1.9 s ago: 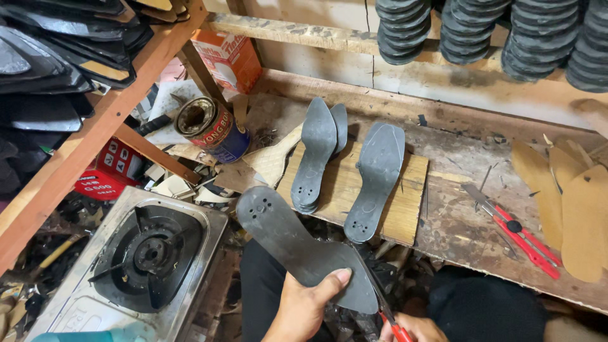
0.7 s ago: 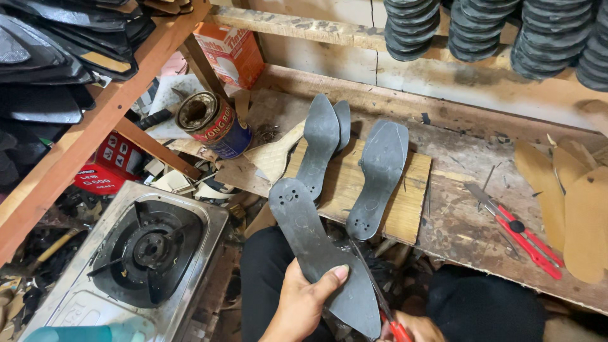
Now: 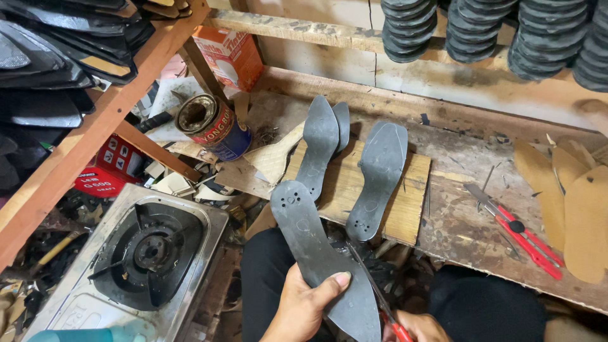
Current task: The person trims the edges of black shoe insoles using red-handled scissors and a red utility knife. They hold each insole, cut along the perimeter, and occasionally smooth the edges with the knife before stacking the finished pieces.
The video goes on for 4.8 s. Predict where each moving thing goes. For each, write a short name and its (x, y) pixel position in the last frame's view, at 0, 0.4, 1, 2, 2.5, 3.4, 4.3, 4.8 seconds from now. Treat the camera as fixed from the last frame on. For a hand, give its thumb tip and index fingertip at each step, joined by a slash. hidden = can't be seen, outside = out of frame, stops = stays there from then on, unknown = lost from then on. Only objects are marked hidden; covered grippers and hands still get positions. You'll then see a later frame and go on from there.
black shoe insole: (318, 259) (328, 262) (323, 260) (331, 258) (350, 263) (328, 273) (329, 278) (336, 280)
red-handled scissors: (384, 307) (394, 311) (393, 305) (404, 275) (403, 277) (413, 289) (441, 218) (436, 213)
red utility knife: (515, 229) (515, 229) (515, 229) (515, 229) (515, 229) (515, 229) (515, 229) (505, 218)
left hand: (344, 277)/(343, 262) (352, 287)/(352, 267) (344, 282)/(346, 259) (330, 249)/(334, 212) (367, 273)/(341, 223) (364, 284)/(345, 234) (327, 247)/(336, 225) (335, 242)/(344, 223)
right hand: (390, 330)/(381, 319) (398, 333)/(394, 331) (399, 329)/(397, 302) (394, 308)/(395, 301) (409, 304)/(414, 269) (420, 308)/(432, 290) (437, 238)/(454, 227) (486, 223)/(506, 204)

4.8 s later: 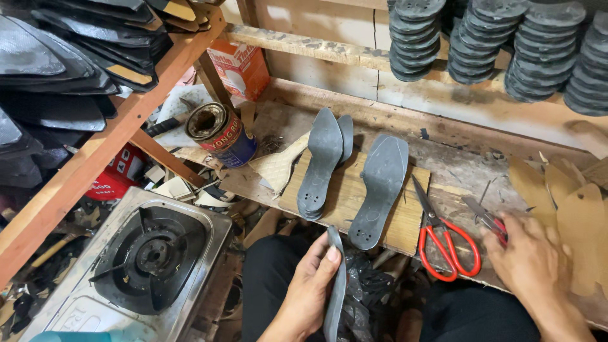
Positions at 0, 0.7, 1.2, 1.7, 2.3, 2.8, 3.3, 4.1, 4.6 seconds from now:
black shoe insole: (336, 288) (347, 288) (351, 289) (351, 291) (352, 293) (380, 321) (344, 297) (336, 234) (361, 251)
red utility knife: (501, 231) (472, 292) (399, 331) (399, 330) (405, 329) (438, 283) (424, 292) (405, 303) (415, 301)
left hand: (336, 250)/(345, 232) (342, 247)/(349, 229) (346, 246)/(352, 227) (347, 247)/(353, 227) (350, 254)/(353, 230) (382, 298)/(382, 267) (322, 248)/(320, 242) (328, 248)/(335, 224) (352, 266)/(358, 240)
right hand: (482, 236)/(501, 218) (470, 275)/(463, 248) (383, 332)/(381, 309) (381, 328)/(374, 309) (376, 329)/(369, 307) (411, 279)/(407, 255) outside/(381, 330) (397, 301)/(388, 271) (389, 294)/(386, 273)

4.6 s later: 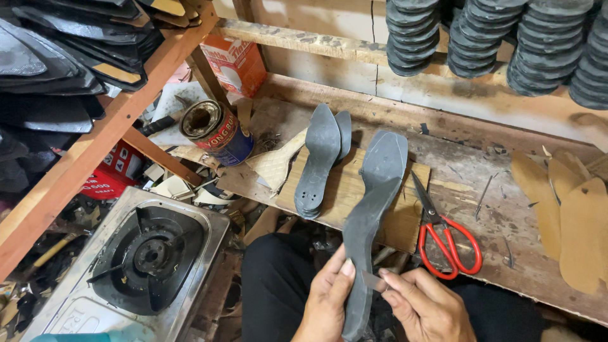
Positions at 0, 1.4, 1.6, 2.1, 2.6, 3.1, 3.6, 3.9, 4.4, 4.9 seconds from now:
black shoe insole: (360, 249) (371, 280) (353, 283) (336, 234) (338, 212) (312, 151) (321, 154) (318, 148) (316, 155) (316, 155)
black shoe insole: (383, 181) (383, 181) (383, 181) (383, 181) (383, 181) (383, 181) (383, 181) (383, 181) (381, 180) (371, 213)
red utility knife: (413, 302) (466, 256) (514, 209) (497, 210) (496, 211) (492, 212) (486, 212) (483, 213) stops
left hand: (351, 265)/(357, 238) (364, 293)/(388, 266) (342, 293)/(373, 269) (320, 256)/(359, 260) (317, 228)/(343, 230) (305, 170)/(293, 154) (317, 188)/(304, 157) (330, 186)/(320, 155) (378, 207)/(366, 177) (359, 223)/(320, 178)
right hand: (389, 292)/(386, 271) (425, 218)/(427, 202) (484, 196)/(490, 183) (464, 195)/(473, 187) (464, 197)/(475, 186) (459, 197)/(471, 187) (455, 198)/(466, 188) (452, 199)/(464, 187) (449, 197)/(459, 187) (454, 195)/(463, 185)

